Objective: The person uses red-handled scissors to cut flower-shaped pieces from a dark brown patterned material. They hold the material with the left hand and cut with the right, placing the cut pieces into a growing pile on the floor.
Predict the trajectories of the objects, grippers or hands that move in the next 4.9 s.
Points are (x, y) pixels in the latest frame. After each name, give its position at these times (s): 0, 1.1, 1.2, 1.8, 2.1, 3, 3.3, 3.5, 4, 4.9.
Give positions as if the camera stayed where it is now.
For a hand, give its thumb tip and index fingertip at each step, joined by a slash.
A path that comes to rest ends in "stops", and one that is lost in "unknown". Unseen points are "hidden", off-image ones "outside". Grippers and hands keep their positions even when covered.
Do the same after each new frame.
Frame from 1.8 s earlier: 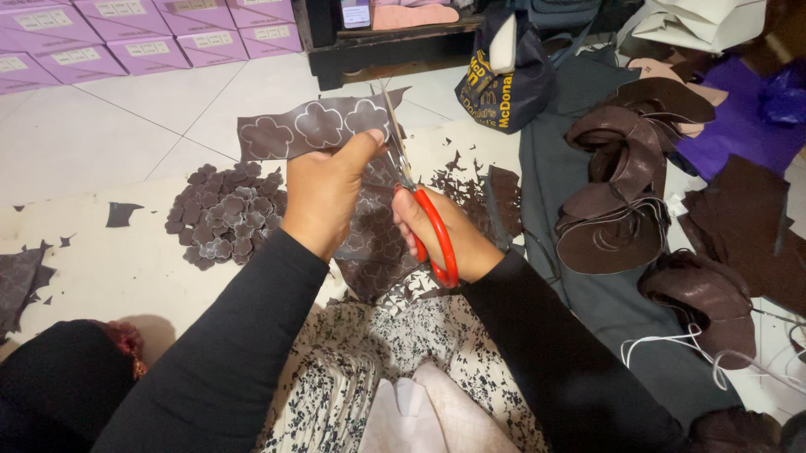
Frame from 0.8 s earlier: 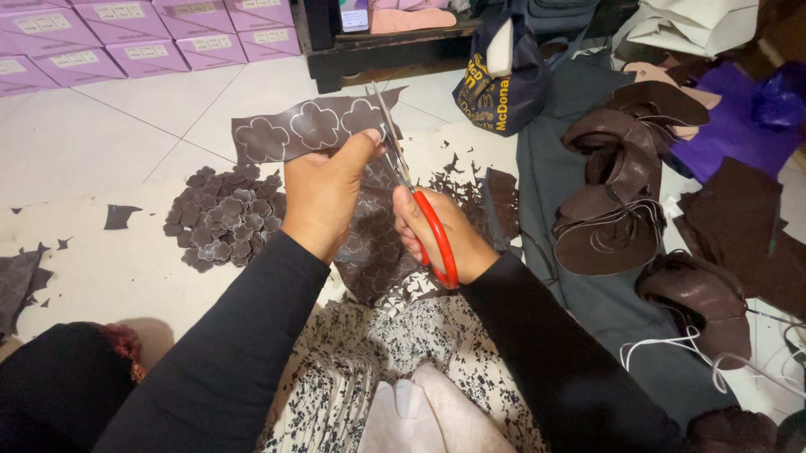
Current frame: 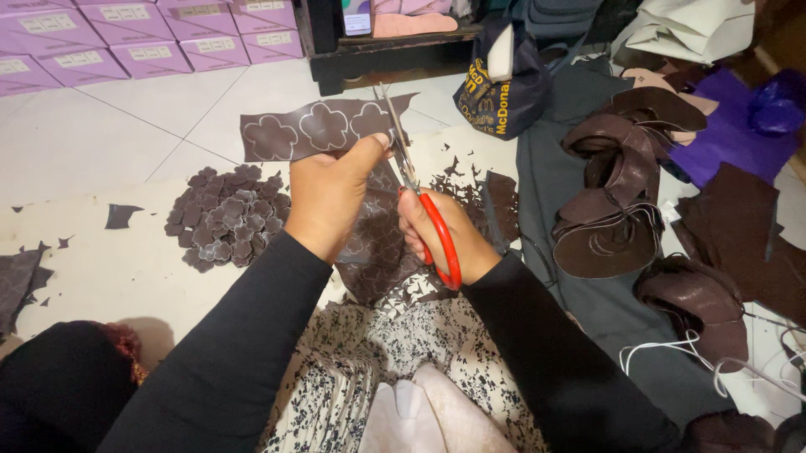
red-handled scissors: (416, 190) (421, 183) (421, 183) (450, 166) (438, 177) (417, 191) (419, 192) (422, 195) (415, 191) (418, 188)
brown strip with flower outlines: (324, 127) (362, 151) (361, 151) (429, 118) (410, 129) (385, 154) (380, 153) (378, 156) (378, 151) (330, 138)
left hand: (380, 137)/(382, 163) (393, 140)/(404, 172) (395, 142)/(405, 179) (427, 148)/(454, 194) (390, 122)/(358, 104) (382, 137)/(385, 143) (376, 136)/(380, 141) (375, 141)/(377, 146) (371, 142)/(356, 183) (382, 136)/(389, 139)
right hand: (407, 195)/(413, 230) (410, 178)/(399, 213) (410, 177)/(400, 215) (445, 160)/(430, 198) (440, 178)/(430, 218) (407, 196)/(409, 225) (411, 198)/(412, 225) (415, 203)/(428, 237) (399, 200)/(430, 224) (408, 191)/(405, 225)

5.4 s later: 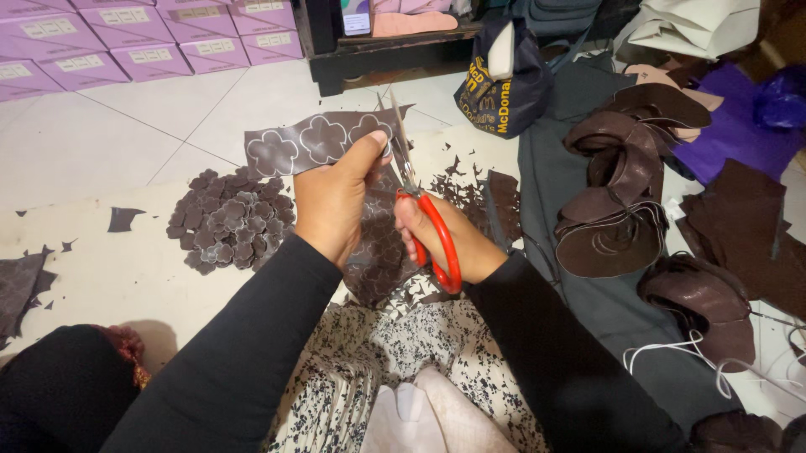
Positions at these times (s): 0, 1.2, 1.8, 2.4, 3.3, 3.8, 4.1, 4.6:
brown strip with flower outlines: (322, 140) (306, 120) (314, 107) (316, 102) (328, 104) (324, 117) (320, 109) (325, 87)
left hand: (375, 138)/(372, 138) (361, 134)/(367, 142) (359, 133)/(357, 127) (355, 132)/(354, 126) (365, 135)/(364, 125) (370, 133)/(367, 136) (365, 133)/(360, 126) (351, 125)/(354, 123)
right hand: (406, 203)/(403, 231) (402, 199)/(414, 236) (404, 201)/(420, 237) (402, 204)/(420, 238) (404, 206)/(416, 236) (404, 195)/(414, 230) (402, 198)/(413, 231) (395, 203)/(414, 237)

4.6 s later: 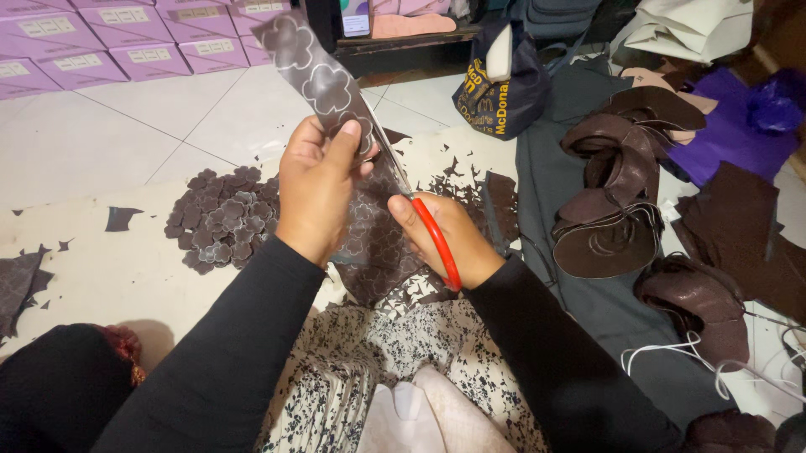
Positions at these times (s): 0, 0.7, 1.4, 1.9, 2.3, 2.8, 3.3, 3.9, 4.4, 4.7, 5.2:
brown strip with flower outlines: (326, 87) (349, 83) (370, 88) (365, 87) (369, 87) (362, 82) (369, 90) (382, 98) (377, 92) (370, 94) (371, 95)
left hand: (351, 125)/(354, 123) (361, 127)/(352, 109) (371, 134)/(365, 114) (372, 134)/(365, 114) (376, 135)/(367, 114) (366, 130)/(361, 108) (358, 131)/(349, 112) (371, 139)/(362, 125) (369, 136)/(361, 137) (376, 139)/(370, 143) (363, 130)/(368, 137)

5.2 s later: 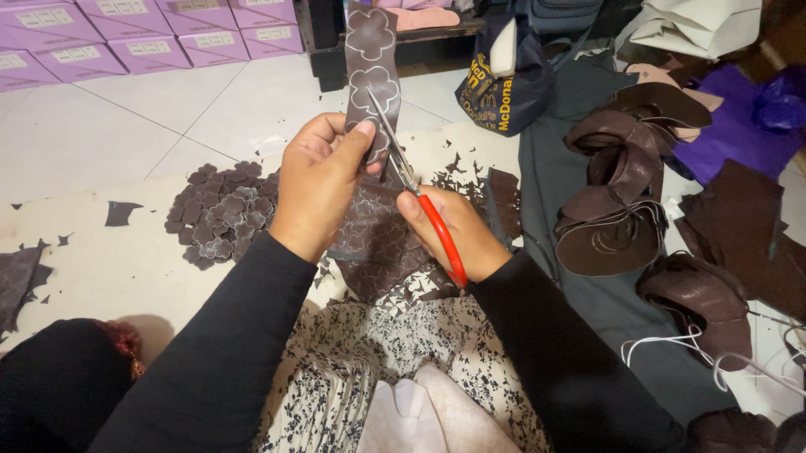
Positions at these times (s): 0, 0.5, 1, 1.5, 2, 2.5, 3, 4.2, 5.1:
brown strip with flower outlines: (374, 89) (386, 94) (385, 102) (394, 90) (398, 89) (399, 91) (399, 89) (396, 93) (394, 94)
left hand: (366, 125)/(371, 133) (377, 131)/(379, 138) (369, 137)/(369, 146) (388, 148)/(388, 138) (377, 130)/(382, 133) (374, 129)/(381, 133) (374, 130)/(379, 129) stops

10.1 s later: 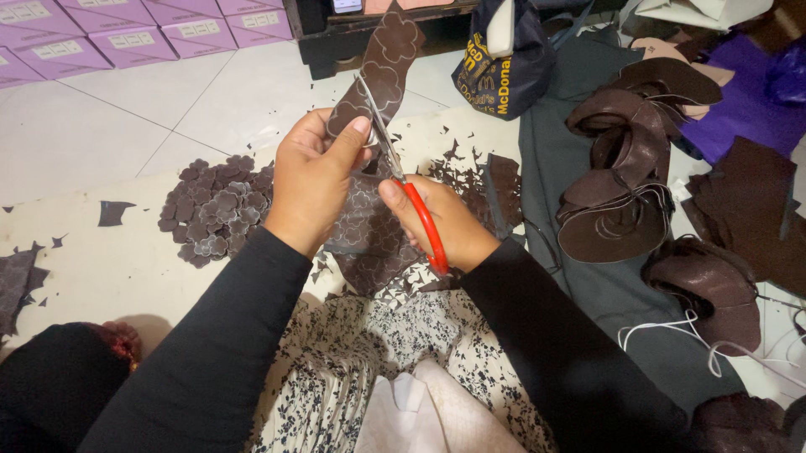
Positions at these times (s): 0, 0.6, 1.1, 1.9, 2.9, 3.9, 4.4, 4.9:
brown strip with flower outlines: (382, 79) (388, 95) (385, 100) (387, 117) (395, 121) (400, 122) (407, 113) (385, 121)
left hand: (362, 123)/(365, 116) (366, 131)/(368, 137) (358, 132)/(363, 132) (355, 133)/(357, 141) (351, 124)/(360, 126) (360, 133)/(358, 148) (361, 126)/(358, 136) (339, 128)/(342, 135)
right hand: (389, 186)/(404, 219) (396, 186)/(402, 217) (393, 188)/(410, 220) (394, 204)/(411, 233) (391, 194)/(392, 226) (398, 191)/(402, 224) (399, 184)/(405, 228) (397, 192)/(412, 232)

